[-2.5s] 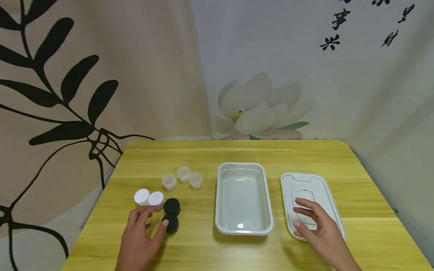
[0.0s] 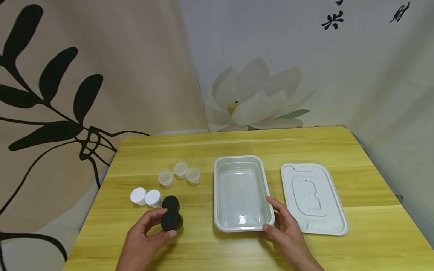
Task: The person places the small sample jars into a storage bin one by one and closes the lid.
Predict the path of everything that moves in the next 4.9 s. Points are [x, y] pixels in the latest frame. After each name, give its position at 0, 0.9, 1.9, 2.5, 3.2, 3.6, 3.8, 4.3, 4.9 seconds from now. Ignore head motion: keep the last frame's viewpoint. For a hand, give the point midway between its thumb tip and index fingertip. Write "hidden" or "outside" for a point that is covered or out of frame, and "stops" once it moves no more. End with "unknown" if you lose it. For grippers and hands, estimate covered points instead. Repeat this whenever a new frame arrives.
small black jar: [172, 221] [229, 189] [249, 177] stops
left hand: [169, 219] [225, 188] [245, 179] [245, 177] [242, 174] [227, 173] [213, 177] [179, 188] [167, 198]

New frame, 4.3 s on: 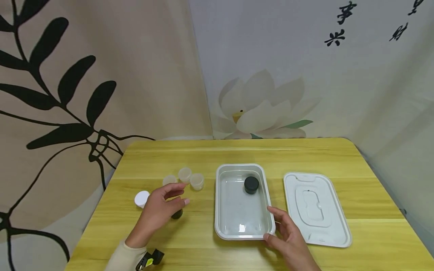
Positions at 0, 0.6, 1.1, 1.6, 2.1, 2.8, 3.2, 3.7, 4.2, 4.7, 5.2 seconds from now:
small black jar: [176, 212] [176, 212] [175, 211] [177, 211] [185, 208] [205, 189] [225, 184] [245, 191] [253, 197] stops
left hand: [184, 191] [171, 201] [171, 207] [173, 209] [180, 205] [199, 187] [218, 182] [242, 189] [248, 197] stops

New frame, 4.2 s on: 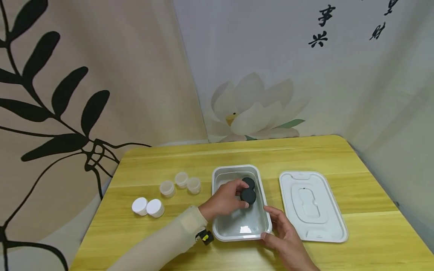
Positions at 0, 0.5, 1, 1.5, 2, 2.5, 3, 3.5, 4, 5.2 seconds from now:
small white jar: [140, 206] [140, 206] [140, 206] [140, 206] [140, 206] [140, 206] [140, 206] [140, 206] [140, 206] [146, 190]
left hand: [244, 197] [245, 199] [245, 200] [243, 196] [219, 184] [178, 180] [126, 192] [128, 203] [136, 204] [142, 187]

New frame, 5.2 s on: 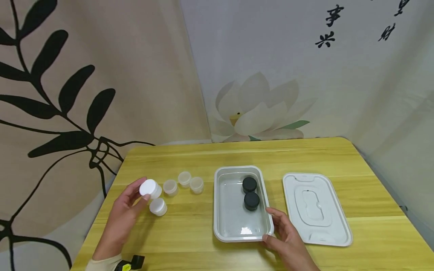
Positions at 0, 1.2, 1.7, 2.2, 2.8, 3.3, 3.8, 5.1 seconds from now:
small white jar: [150, 189] [249, 214] [254, 214] [253, 210] stops
left hand: [146, 185] [247, 213] [251, 215] [249, 210] [248, 212] [238, 197] [195, 186] [151, 208]

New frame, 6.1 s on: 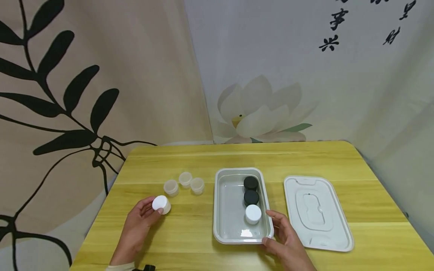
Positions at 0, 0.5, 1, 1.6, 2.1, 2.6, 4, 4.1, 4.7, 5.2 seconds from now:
small white jar: [161, 205] [181, 192] [223, 193] [251, 219] [255, 226] [257, 228] stops
left hand: [156, 203] [176, 190] [219, 193] [248, 219] [251, 226] [251, 227] [240, 207] [234, 203] [182, 184] [160, 185]

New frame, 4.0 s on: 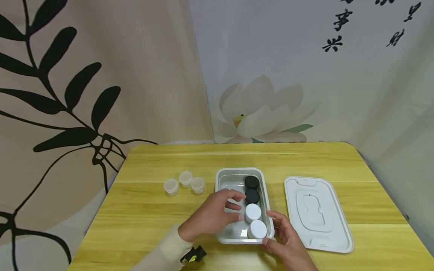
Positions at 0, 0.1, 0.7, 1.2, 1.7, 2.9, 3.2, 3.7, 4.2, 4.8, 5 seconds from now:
small translucent jar: [171, 187] [171, 187] [171, 187] [171, 187] [172, 186] [170, 183] [178, 178] [206, 174] [228, 176] [236, 178] [238, 179]
left hand: [241, 207] [235, 203] [183, 184] [160, 184] [164, 185] [165, 181] [174, 176] [202, 172] [225, 174] [232, 175] [234, 178]

